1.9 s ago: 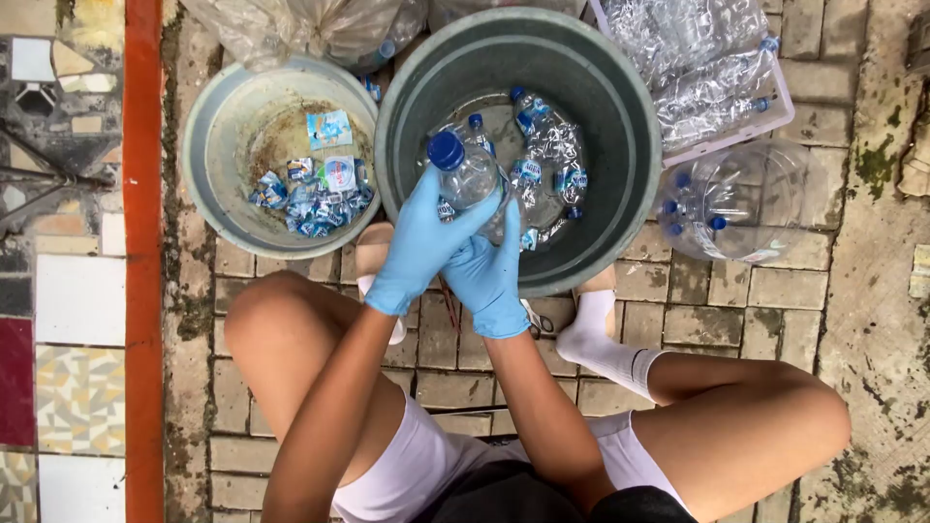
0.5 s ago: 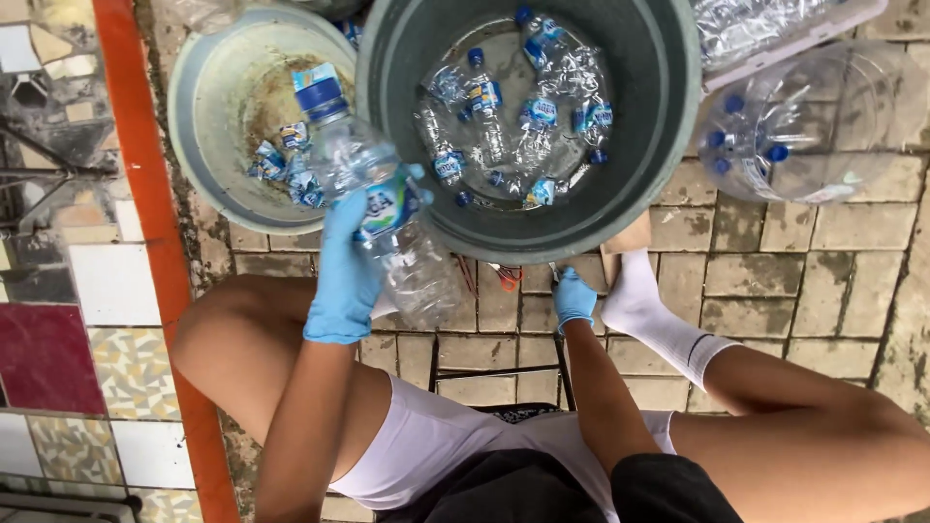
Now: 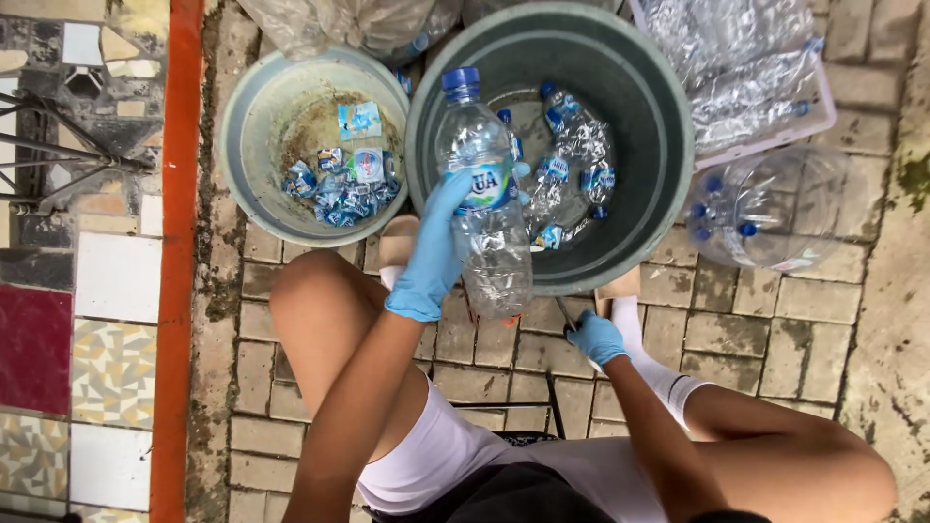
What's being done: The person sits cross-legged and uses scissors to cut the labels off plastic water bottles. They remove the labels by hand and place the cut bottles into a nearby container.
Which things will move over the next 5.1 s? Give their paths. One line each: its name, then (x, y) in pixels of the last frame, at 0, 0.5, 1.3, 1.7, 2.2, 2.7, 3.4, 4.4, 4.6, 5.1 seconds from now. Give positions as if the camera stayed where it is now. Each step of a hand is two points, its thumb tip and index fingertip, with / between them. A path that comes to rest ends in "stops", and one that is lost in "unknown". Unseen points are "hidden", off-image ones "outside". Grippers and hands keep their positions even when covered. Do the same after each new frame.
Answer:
clear plastic water bottle: (484, 196) (490, 205) (515, 201) (515, 196) (509, 195) (513, 201) (524, 203) (540, 216) stops
black-handled scissors: (570, 320) (641, 291) (587, 295) stops
blue AQUA bottle label: (484, 186) (487, 190) (515, 193) (516, 189) (510, 189) (513, 196) (527, 198) (545, 207) (547, 209) (541, 203)
blue bottle cap: (461, 81) (470, 80) (504, 86) (502, 81) (494, 78) (503, 83) (521, 86) (550, 103) (549, 105) (541, 102)
left hand: (467, 180)/(498, 157) (443, 167)/(506, 167) (536, 146)/(523, 154) (532, 150)/(523, 151) (478, 158)/(521, 146) (481, 164)/(530, 158) (501, 172)/(530, 159) (522, 184)/(535, 161) (523, 186)/(546, 168) (515, 182)/(519, 154)
right hand: (567, 334)/(583, 326) (662, 314)/(644, 305) (602, 338)/(578, 289) (599, 332)/(579, 283) (601, 334)/(581, 287) (600, 310)/(568, 290) (593, 340)/(569, 284) (576, 331)/(574, 279) (578, 327)/(573, 278) (578, 316)/(574, 278)

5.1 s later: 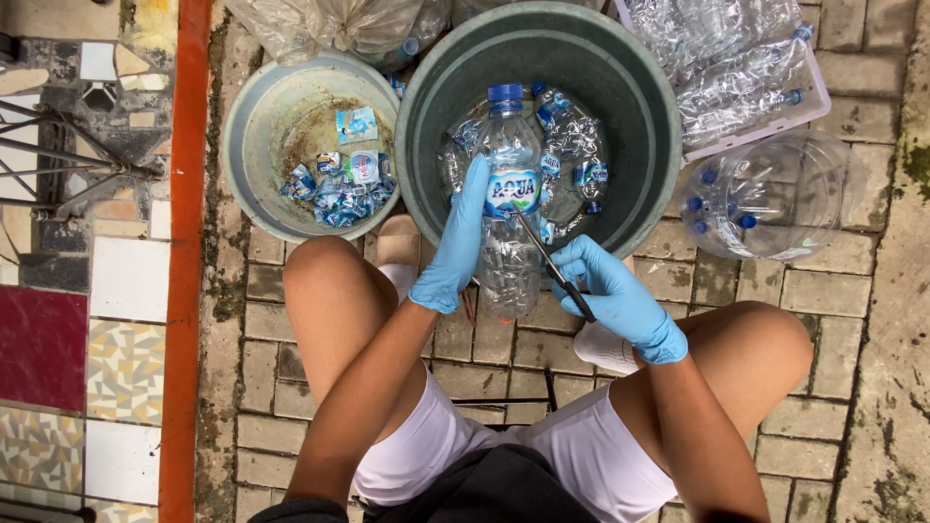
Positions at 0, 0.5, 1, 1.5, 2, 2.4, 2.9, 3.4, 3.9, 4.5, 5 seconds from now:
black-handled scissors: (557, 272) (551, 268) (549, 266) (549, 267) (549, 267) (551, 265) (552, 265) (551, 265) (552, 257) stops
left hand: (482, 171)/(492, 148) (479, 168)/(503, 146) (479, 171)/(502, 148) (481, 171)/(508, 147) (482, 174)/(510, 151) (499, 191)/(519, 152) (509, 198)/(519, 152) (498, 186)/(498, 137) (498, 176)/(508, 147) (513, 172)/(509, 134) (518, 174)/(507, 130)
right hand: (556, 302)/(552, 265) (551, 298)/(550, 269) (549, 299)/(552, 269) (549, 297)/(554, 270) (551, 295)/(554, 269) (555, 293)/(559, 269) (553, 294)/(558, 268) (552, 292)/(558, 264) (554, 284)/(559, 258) stops

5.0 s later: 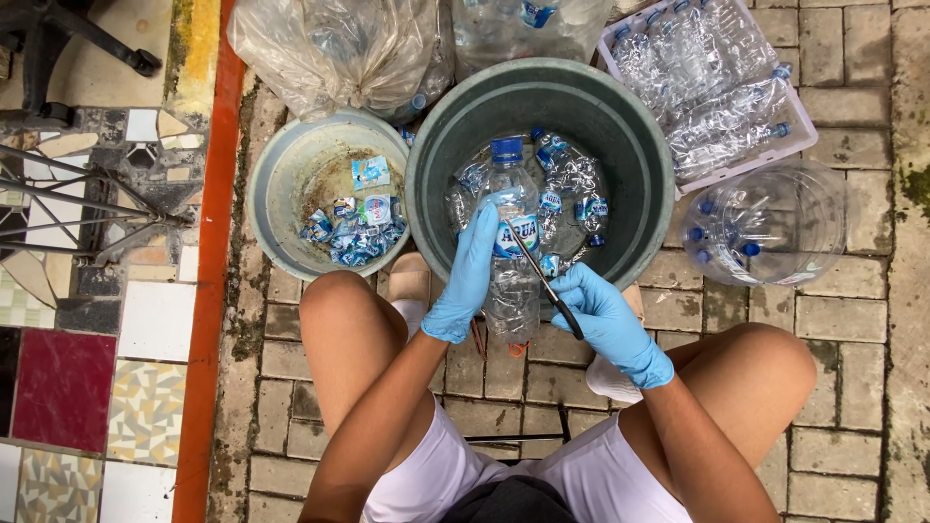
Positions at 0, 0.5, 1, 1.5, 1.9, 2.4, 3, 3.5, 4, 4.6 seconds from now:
clear plastic water bottle: (511, 244) (515, 244) (501, 237) (434, 220) (430, 215) (420, 214) (361, 208) (304, 214) (292, 222) (254, 238)
black-handled scissors: (548, 286) (549, 284) (560, 290) (591, 373) (570, 338) (554, 339) stops
blue AQUA bottle label: (516, 235) (521, 237) (504, 227) (427, 205) (427, 202) (423, 204) (359, 198) (282, 180) (298, 169) (325, 157)
blue bottle cap: (507, 148) (513, 149) (491, 140) (384, 127) (380, 120) (356, 131) (252, 146) (172, 176) (151, 186) (115, 178)
left hand: (511, 211)/(501, 177) (505, 216)/(502, 181) (488, 204)/(501, 179) (389, 188)/(424, 172) (386, 182)/(439, 173) (389, 195)/(413, 171) (335, 189)/(347, 169) (272, 206)/(272, 185) (270, 211)/(284, 189) (219, 235)/(243, 209)
right hand: (554, 315)/(559, 291) (554, 313)/(557, 288) (561, 325)/(566, 292) (595, 383)/(582, 371) (583, 354)/(581, 355) (487, 356)/(491, 353) (350, 198)/(352, 182) (292, 167)/(294, 172) (307, 153)/(309, 162) (359, 127)/(351, 138)

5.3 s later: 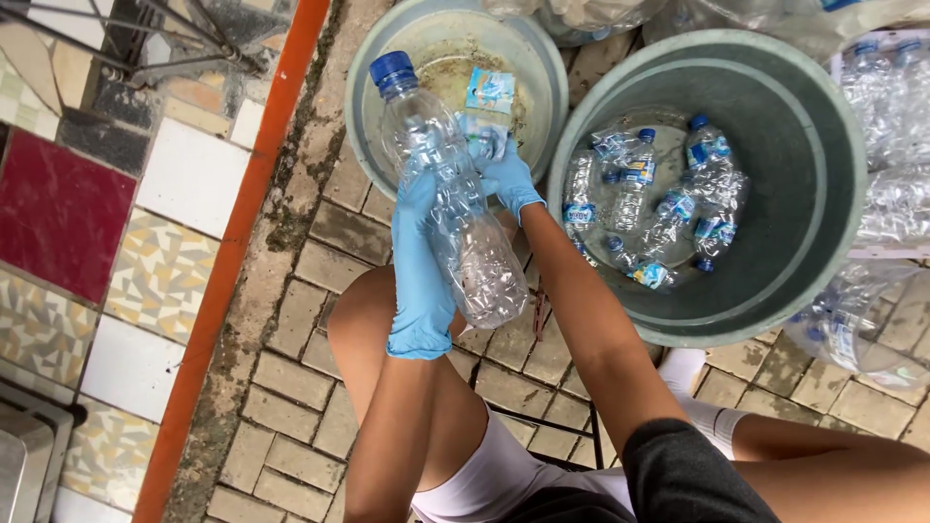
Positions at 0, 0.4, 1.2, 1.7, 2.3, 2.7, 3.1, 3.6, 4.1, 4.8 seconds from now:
clear plastic water bottle: (450, 196) (563, 235) (761, 371) (721, 407) (728, 373) (715, 311) (840, 281) outside outside outside
blue bottle cap: (392, 68) (608, 116) outside hidden hidden outside outside hidden hidden hidden
left hand: (426, 188)/(442, 163) (588, 236)/(547, 164) (729, 387)/(748, 304) (725, 388)/(736, 349) (740, 352)/(733, 311) (734, 288)/(690, 241) (711, 247)/(698, 219) (641, 243)/(648, 234) (606, 236)/(618, 233) (620, 296)/(622, 260)
right hand: (474, 158)/(502, 145) (547, 163)/(554, 141) (835, 311)/(818, 355) (918, 347)/(870, 355) (877, 331)/(867, 345) (722, 401)/(745, 331) (789, 329)/(831, 289) outside outside/(916, 128) outside/(915, 162)

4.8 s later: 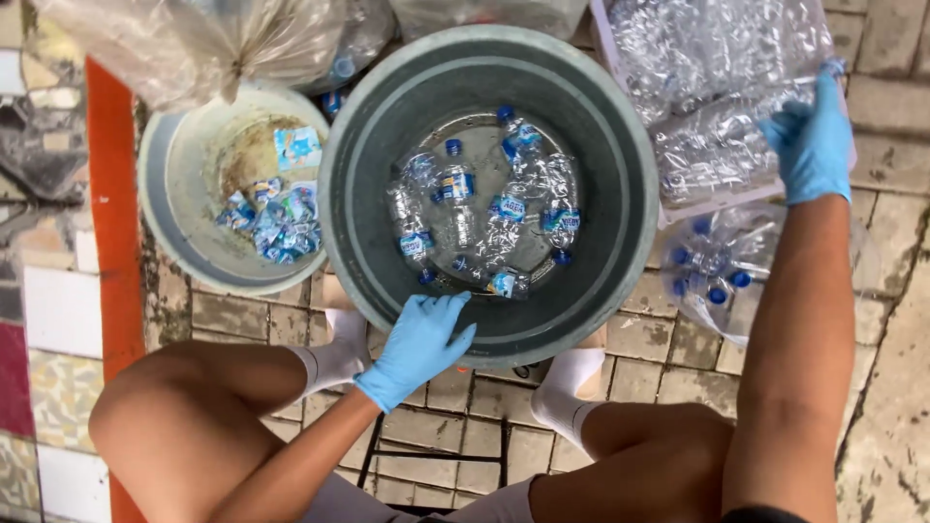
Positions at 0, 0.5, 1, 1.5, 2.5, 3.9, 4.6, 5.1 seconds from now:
black-handled scissors: (524, 364) (524, 364) (524, 364) (515, 334) hidden (602, 371) (512, 301) (527, 306)
clear water bottle with blue cap and label: (459, 196) (459, 196) (474, 182) (386, 244) (364, 277) (366, 338) (370, 380) (368, 349)
left hand: (469, 327)/(463, 289) (472, 217)/(437, 210) (494, 215)/(460, 204) (370, 312)/(402, 239) (329, 342)/(371, 240) (307, 368)/(413, 308) (265, 417)/(394, 338) (243, 378)/(399, 305)
right hand: (835, 71)/(803, 85) (856, 128)/(837, 124) (657, 302)/(660, 305) (514, 418)/(535, 407) (521, 405)/(534, 398) outside/(550, 464) (496, 464)/(482, 414) (511, 473)/(502, 411)

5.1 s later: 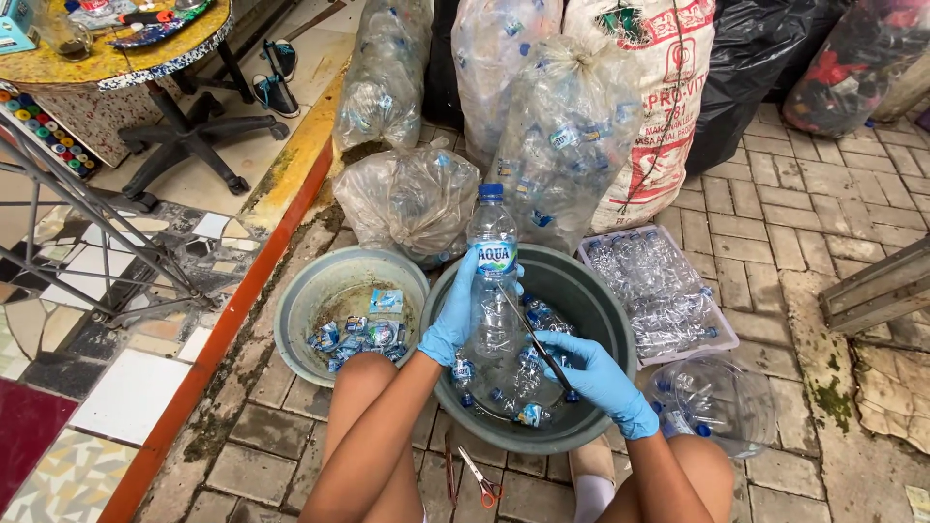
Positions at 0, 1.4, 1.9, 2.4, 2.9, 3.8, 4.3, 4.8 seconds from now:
left hand: (473, 246)/(508, 254) (473, 251)/(497, 241) (474, 251)/(503, 250) (495, 252)/(490, 237) (489, 248)/(476, 235) (489, 251)/(480, 241) (494, 257)/(496, 245) (497, 251)/(490, 238)

